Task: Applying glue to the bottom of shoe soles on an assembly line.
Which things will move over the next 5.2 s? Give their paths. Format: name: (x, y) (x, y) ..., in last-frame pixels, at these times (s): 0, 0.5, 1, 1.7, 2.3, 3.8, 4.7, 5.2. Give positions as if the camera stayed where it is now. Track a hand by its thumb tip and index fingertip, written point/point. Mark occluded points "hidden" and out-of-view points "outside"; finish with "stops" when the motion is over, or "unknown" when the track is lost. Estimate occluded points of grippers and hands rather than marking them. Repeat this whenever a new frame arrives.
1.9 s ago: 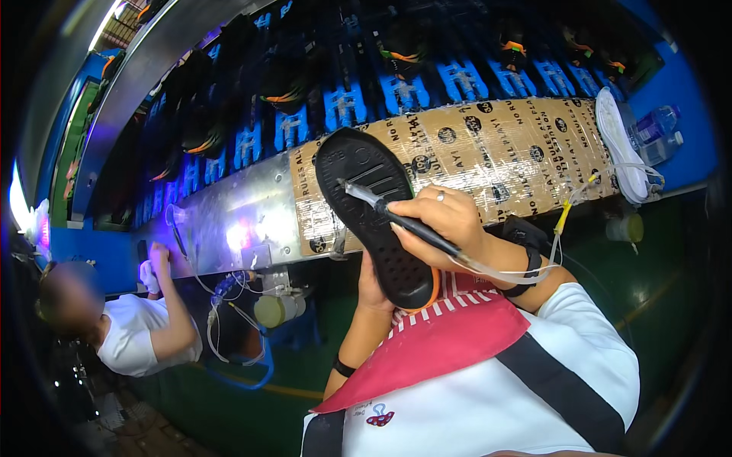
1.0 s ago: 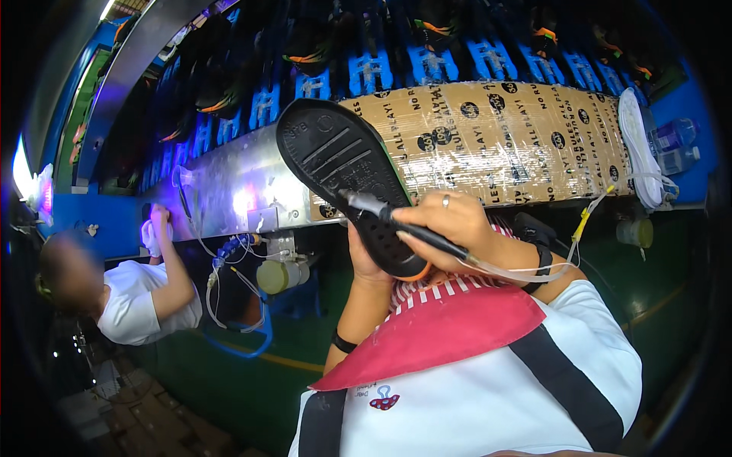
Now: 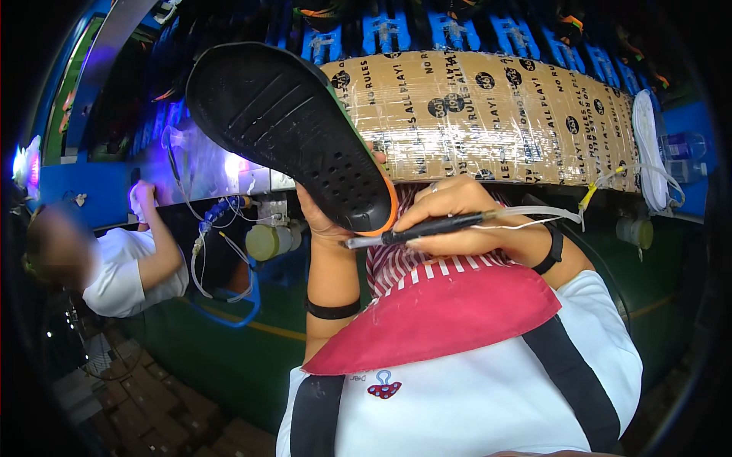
black shoe sole with orange heel and green trim: (292, 135) (334, 126) (390, 124) (399, 117) (410, 147) (339, 164) (393, 170) (388, 171)
black glue brush with feed tube: (421, 230) (417, 229) (419, 239) (419, 226) (422, 227) (452, 154) (401, 149) (404, 152)
left hand: (288, 177)/(349, 137) (296, 171)/(344, 143) (331, 157)/(369, 146) (325, 147)/(364, 136) (367, 150)/(387, 150) (295, 181)/(341, 150) (360, 191)/(396, 169) (357, 193)/(392, 168)
right hand: (417, 246)/(404, 231) (413, 241)/(398, 224) (424, 259)/(405, 245) (416, 239)/(402, 222) (422, 246)/(408, 238) (451, 166)/(442, 146) (392, 142)/(396, 126) (397, 156)/(400, 140)

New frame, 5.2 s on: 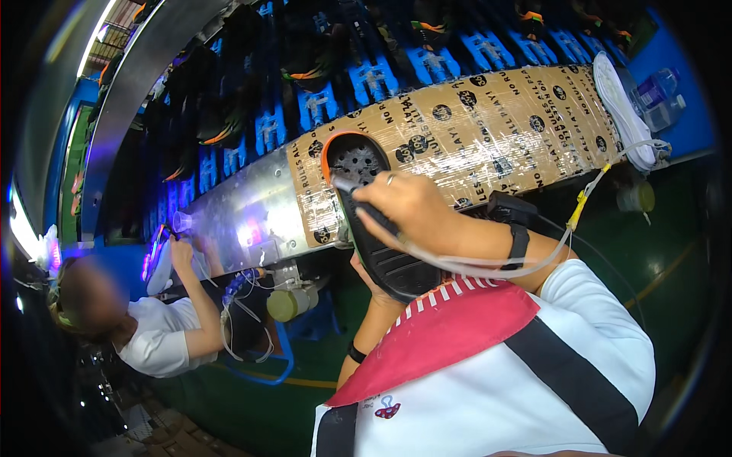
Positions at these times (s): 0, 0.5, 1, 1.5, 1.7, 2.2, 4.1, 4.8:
black shoe sole with orange heel and green trim: (375, 223) (349, 212) (302, 214) (275, 213) (272, 207) (323, 196) (344, 227) (372, 211)
black glue brush with feed tube: (372, 209) (374, 257) (386, 272) (390, 274) (395, 272) (404, 281) (401, 258) (434, 159)
left hand: (352, 249)/(377, 219) (334, 254)/(361, 217) (300, 248)/(331, 201) (272, 264)/(296, 201) (266, 255)/(288, 201) (277, 229)/(310, 194) (323, 203)/(344, 204) (336, 215)/(365, 206)
right hand: (368, 213)/(365, 200) (373, 257)/(364, 246) (382, 280)/(368, 267) (390, 288)/(376, 277) (395, 291)/(377, 280) (402, 291)/(384, 285) (421, 279)/(398, 261) (416, 174)/(413, 160)

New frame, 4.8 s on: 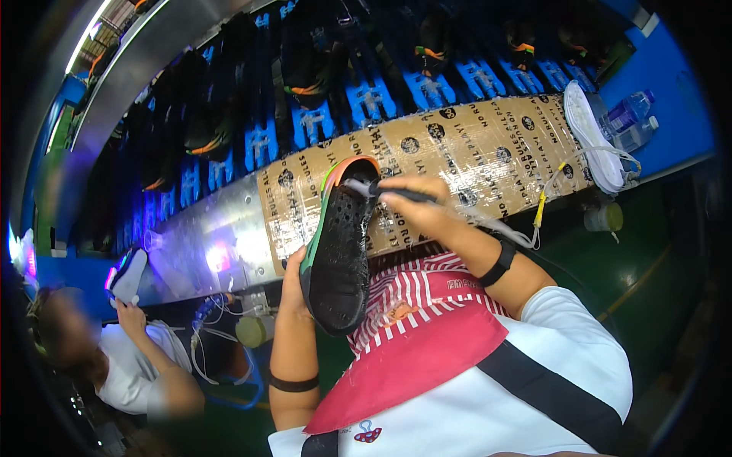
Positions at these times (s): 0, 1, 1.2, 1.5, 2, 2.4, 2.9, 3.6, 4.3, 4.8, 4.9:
black shoe sole with orange heel and green trim: (340, 246) (212, 218) (106, 165) (99, 50) outside stops
black glue brush with feed tube: (400, 193) (407, 189) (411, 185) (409, 183) (421, 179) (419, 171) (425, 172) (420, 170) (416, 170) (409, 171) (408, 172)
left hand: (304, 246)/(332, 237) (169, 293)/(136, 270) (68, 306)/(59, 274) (81, 74)/(66, 98) (353, 363)/(357, 348) (203, 354)/(229, 359) (282, 263)/(277, 249) (280, 259)/(278, 246) (274, 255)/(274, 248) (268, 258)/(262, 247) (268, 257)/(261, 246)
right hand: (382, 208)/(380, 194) (404, 200)/(399, 183) (409, 197)/(403, 180) (408, 193)/(403, 177) (425, 181)/(422, 172) (424, 171)/(421, 165) (437, 164)/(432, 165) (425, 168)/(421, 167) (413, 171)/(408, 167) (401, 172)/(395, 168) (400, 171)/(393, 169)

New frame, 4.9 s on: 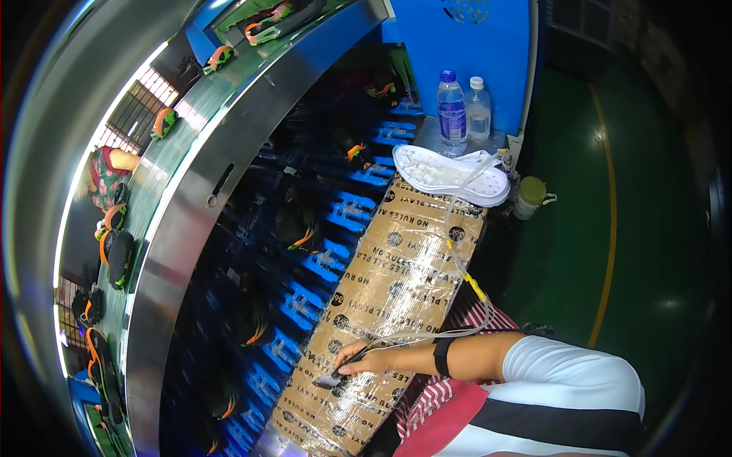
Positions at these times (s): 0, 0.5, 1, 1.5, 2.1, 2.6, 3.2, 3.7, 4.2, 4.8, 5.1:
black glue brush with feed tube: (348, 364) (346, 366) (346, 368) (348, 364) (349, 365) (349, 358) (352, 348) (360, 338) (361, 335) (355, 339) (355, 349)
left hand: outside outside/(308, 456) outside outside/(315, 455) outside/(314, 456) (327, 455)/(316, 450) outside (131, 448)/(125, 451) outside outside (119, 456)/outside
right hand: (341, 372)/(337, 370) (341, 373)/(337, 370) (343, 373)/(338, 370) (343, 372)/(338, 368) (347, 370)/(341, 367) (350, 358)/(346, 355) (353, 346)/(349, 343) (362, 333)/(360, 331) (364, 327)/(365, 328) (360, 330)/(359, 331) (357, 340)/(354, 339)

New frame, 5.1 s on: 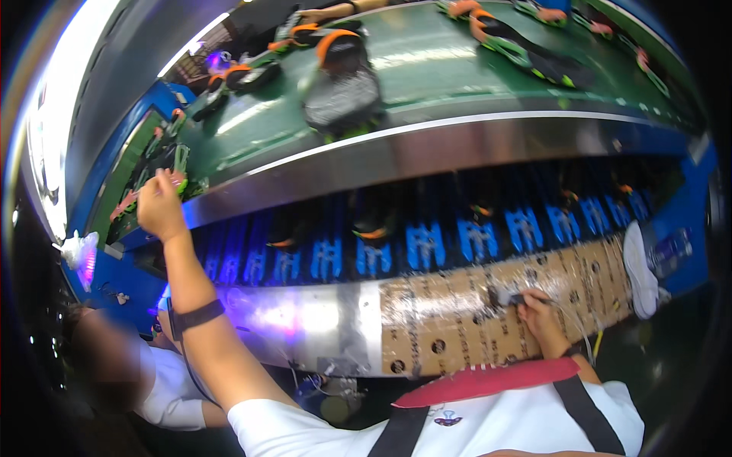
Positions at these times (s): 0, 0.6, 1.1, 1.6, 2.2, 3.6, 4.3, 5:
black glue brush with feed tube: (517, 299) (529, 296) (542, 335) (537, 346) (549, 349) (518, 391) stops
black shoe sole with salmon-orange heel and green trim: (172, 169) (445, 321) (441, 325) (441, 331) (455, 337) (490, 335) (475, 327) (449, 320)
left hand: (162, 171)/(161, 180) (425, 366)/(424, 379) (425, 358)/(416, 352) (427, 359)/(429, 346) (446, 363)/(472, 345) (482, 354)/(505, 349) (468, 352)/(492, 343) (447, 348)/(479, 328)
right hand: (528, 296)/(523, 293) (538, 296)/(531, 292) (553, 335)/(547, 329) (547, 346)/(541, 339) (552, 352)/(548, 343) (516, 395)/(520, 385) (514, 391)/(519, 382) (513, 402)/(512, 391)

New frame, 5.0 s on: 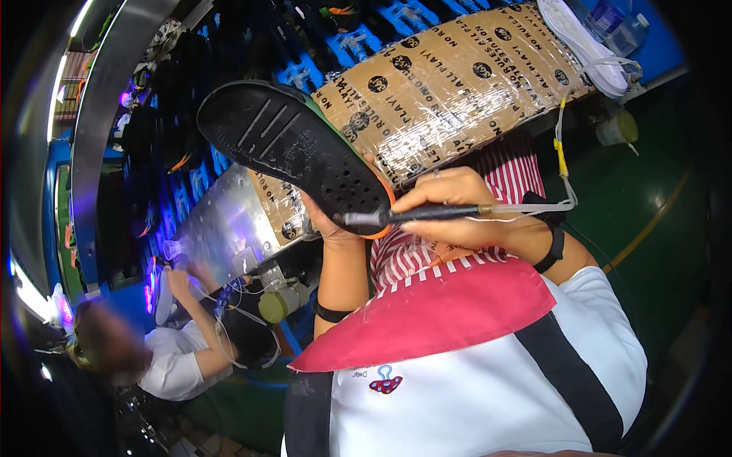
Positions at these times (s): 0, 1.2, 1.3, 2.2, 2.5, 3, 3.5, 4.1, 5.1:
black glue brush with feed tube: (414, 214) (423, 240) (422, 233) (420, 227) (429, 211) (442, 157) (429, 149) (404, 146) (390, 196)
black shoe sole with salmon-orange heel and green trim: (300, 154) (380, 134) (382, 134) (409, 158) (344, 121) (343, 189) (376, 181) hidden hidden
left hand: (296, 186)/(335, 146) (335, 167)/(362, 148) (338, 166)/(363, 148) (375, 164)/(391, 158) (318, 150)/(334, 138) (297, 207)/(335, 175) (341, 201)/(399, 179) unknown
right hand: (413, 235)/(402, 217) (431, 253)/(415, 244) (428, 248)/(412, 237) (426, 245)/(410, 232) (436, 224)/(425, 209) (443, 169)/(434, 150) (418, 153)/(413, 142) (389, 151)/(396, 137) (386, 203)/(384, 191)

